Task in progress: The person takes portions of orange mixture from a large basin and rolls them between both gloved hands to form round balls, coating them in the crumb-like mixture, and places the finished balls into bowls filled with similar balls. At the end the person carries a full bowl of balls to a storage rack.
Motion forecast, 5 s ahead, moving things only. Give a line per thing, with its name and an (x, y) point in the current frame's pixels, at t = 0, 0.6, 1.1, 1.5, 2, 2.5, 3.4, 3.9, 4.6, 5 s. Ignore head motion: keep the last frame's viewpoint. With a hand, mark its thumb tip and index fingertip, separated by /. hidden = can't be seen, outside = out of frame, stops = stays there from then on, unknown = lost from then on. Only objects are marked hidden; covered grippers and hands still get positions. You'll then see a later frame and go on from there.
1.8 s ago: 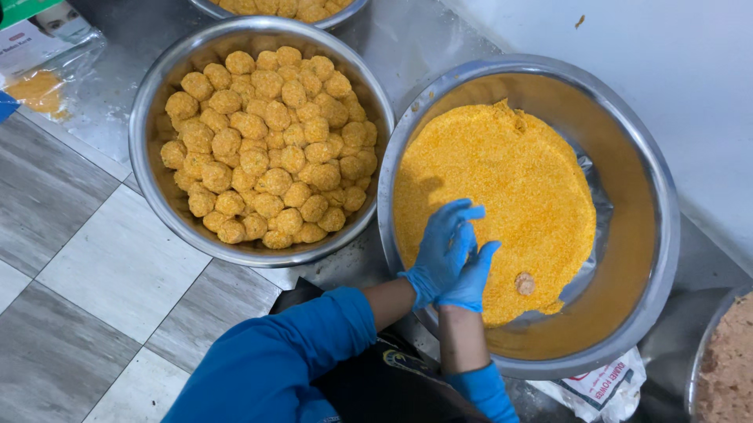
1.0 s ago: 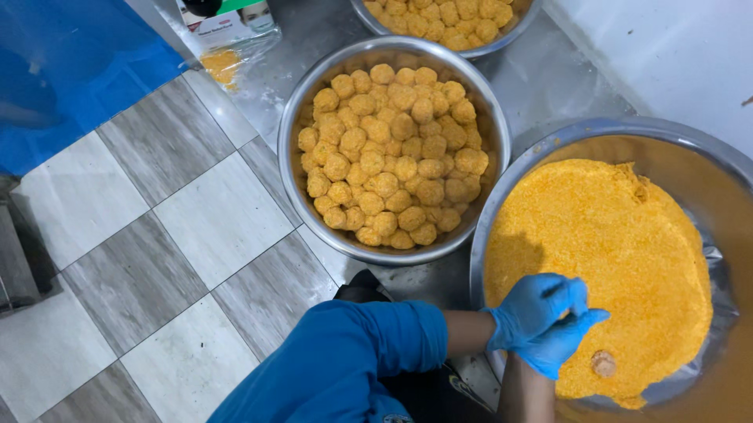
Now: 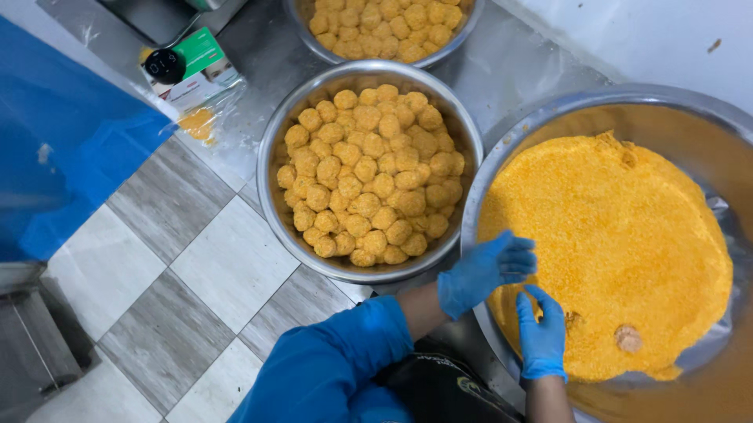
crumb-coated ball: (572, 320) (569, 320) (566, 321) (565, 321) (564, 301) (554, 294) (542, 293) (549, 303) (559, 305) (549, 288)
left hand: (501, 232)/(522, 238) (565, 305)/(551, 299) (522, 271)/(525, 278) (565, 285)/(573, 295) (553, 265)/(566, 284) (534, 257)/(559, 275) (535, 259)/(556, 266) (546, 273)/(563, 266) (562, 273)/(569, 295) (552, 251)/(564, 270)
right hand: (524, 297)/(535, 290) (576, 317)/(556, 304) (522, 300)/(546, 292) (604, 327)/(581, 304) (601, 316)/(586, 295) (587, 307)/(574, 286) (576, 288)/(552, 277) (580, 294)/(553, 287) (606, 324)/(579, 290) (584, 293)/(568, 279)

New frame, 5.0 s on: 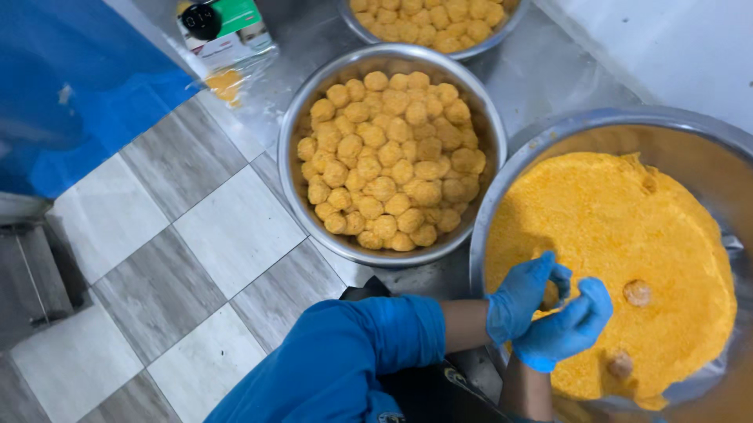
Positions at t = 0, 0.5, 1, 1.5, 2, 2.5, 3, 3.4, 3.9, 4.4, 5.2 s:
crumb-coated ball: (548, 295) (506, 269) (381, 173) hidden hidden hidden hidden hidden hidden hidden hidden
crumb-coated ball: hidden hidden (549, 334) (549, 334) (549, 334) (543, 315) (538, 296) (542, 317) (542, 313) stops
left hand: (557, 260)/(565, 281) (506, 234)/(524, 252) (378, 147)/(384, 149) (350, 75)/(360, 85) (525, 283)/(511, 262) (552, 291)/(552, 299) (527, 271)/(534, 291) (547, 295)/(554, 292) (554, 286)/(558, 301) (555, 282)/(561, 298) (558, 275)/(568, 305)
right hand: (583, 304)/(569, 289) (527, 300)/(524, 268) (547, 334)/(530, 326) (526, 327)/(518, 321) (494, 282)/(522, 299) (560, 313)/(576, 331) (519, 289)/(532, 281) (571, 326)/(556, 300) (566, 323)/(547, 297) (566, 322)/(551, 298) (586, 342)/(566, 308)

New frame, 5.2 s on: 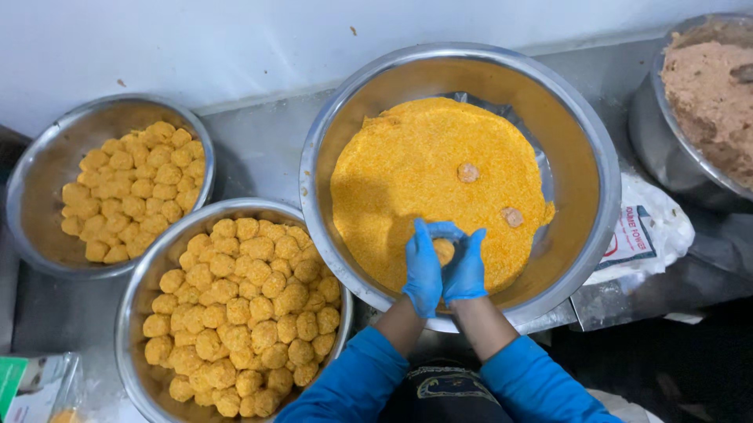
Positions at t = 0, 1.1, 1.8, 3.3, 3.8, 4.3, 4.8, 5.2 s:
crumb-coated ball: (442, 250) (443, 239) (439, 243) (451, 230) (350, 263) (243, 297) hidden hidden
left hand: (418, 223)/(446, 227) (410, 226)/(426, 213) (413, 221)/(436, 219) (427, 214)/(438, 206) (400, 238)/(389, 226) (242, 288)/(242, 283) (336, 233)/(355, 237) (451, 228)/(431, 229)
right hand: (480, 231)/(448, 230) (465, 211)/(436, 217) (457, 212)/(443, 224) (460, 197)/(440, 206) (414, 208)/(403, 218) (437, 228)/(428, 229) (437, 244)/(440, 236) (456, 227)/(444, 233)

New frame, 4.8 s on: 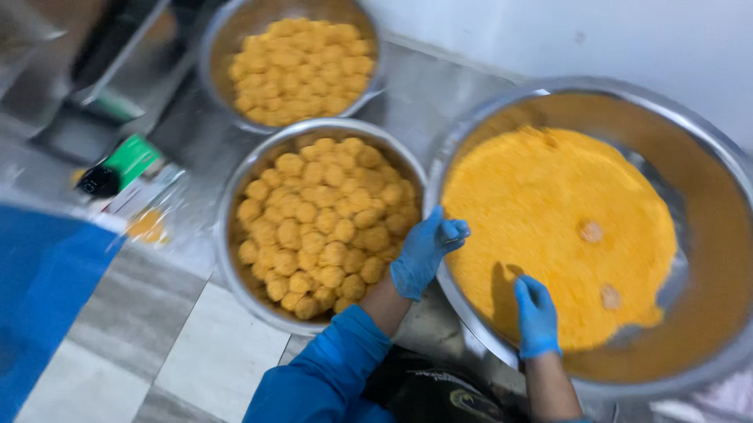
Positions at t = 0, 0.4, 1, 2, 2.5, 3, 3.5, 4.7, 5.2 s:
crumb-coated ball: (611, 297) (611, 297) hidden (524, 272) (528, 279) hidden hidden (542, 294) (539, 291)
left hand: (438, 213)/(451, 227) (535, 275)/(511, 263) (515, 255)/(494, 238) (506, 254)/(514, 251) (522, 251)/(538, 268) (510, 247)/(537, 259) (516, 246)/(541, 267) (521, 255)/(546, 267) (529, 255)/(547, 258)
right hand: (520, 281)/(524, 275) (544, 277)/(525, 275) (570, 273)/(604, 280) (554, 265)/(531, 259) (569, 286)/(544, 268) (549, 274)/(532, 270) (560, 277)/(549, 267) (577, 282)/(546, 276) (564, 270)/(538, 271)

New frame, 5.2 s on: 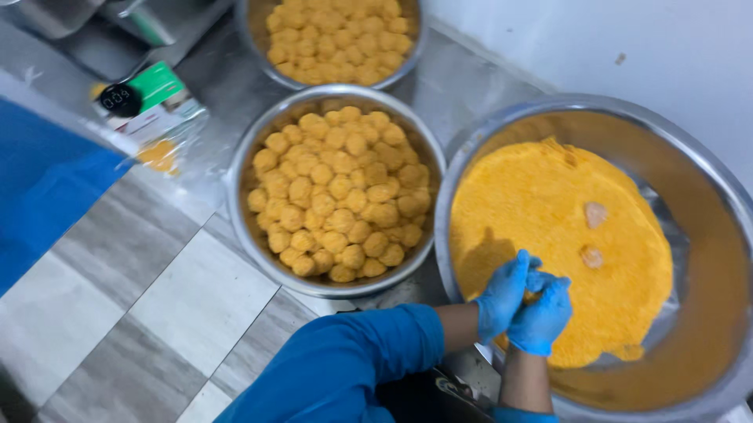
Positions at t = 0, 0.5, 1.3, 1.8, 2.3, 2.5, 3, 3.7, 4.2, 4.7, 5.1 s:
crumb-coated ball: (529, 296) (452, 242) hidden hidden hidden hidden hidden hidden hidden hidden hidden
crumb-coated ball: (592, 257) (592, 257) (592, 257) (592, 257) (565, 269) (554, 273) (527, 285) (551, 306) (538, 302) (536, 298) (541, 303)
left hand: (526, 260)/(543, 268) (451, 219)/(460, 223) (507, 261)/(497, 228) (549, 262)/(530, 233) (494, 275)/(482, 258) (496, 275)/(486, 271) (518, 265)/(523, 264) (554, 278)/(559, 285) (542, 274)/(551, 279) (527, 260)/(546, 285) (521, 265)/(547, 273)
right hand: (558, 281)/(532, 277) (559, 311)/(546, 306) (536, 286)/(551, 298) (569, 284)/(551, 278) (581, 245)/(603, 238) (552, 265)/(566, 248) (560, 269)/(544, 261) (579, 309)/(550, 282) (573, 298)/(551, 280) (588, 311)/(560, 285) (589, 311)/(560, 285)

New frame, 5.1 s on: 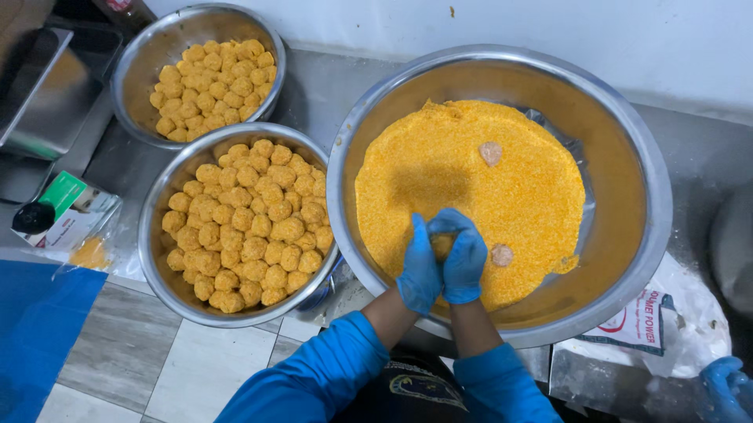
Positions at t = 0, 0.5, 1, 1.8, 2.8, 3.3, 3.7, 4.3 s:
crumb-coated ball: (441, 246) hidden hidden (405, 240) (436, 240) (457, 232) (455, 234) (440, 243)
left hand: (416, 219)/(445, 217) (423, 220)/(455, 224) (414, 215)/(442, 222) (383, 216)/(409, 210) (416, 217)/(441, 223) (441, 208)/(462, 216) (431, 203)/(456, 210) (420, 219)/(439, 221)
right hand: (470, 234)/(450, 223) (455, 232)/(445, 232) (446, 234)/(441, 229) (438, 227)/(460, 218) (459, 234)/(448, 219) (464, 221)/(456, 214) (457, 214)/(441, 213) (459, 232)/(447, 223)

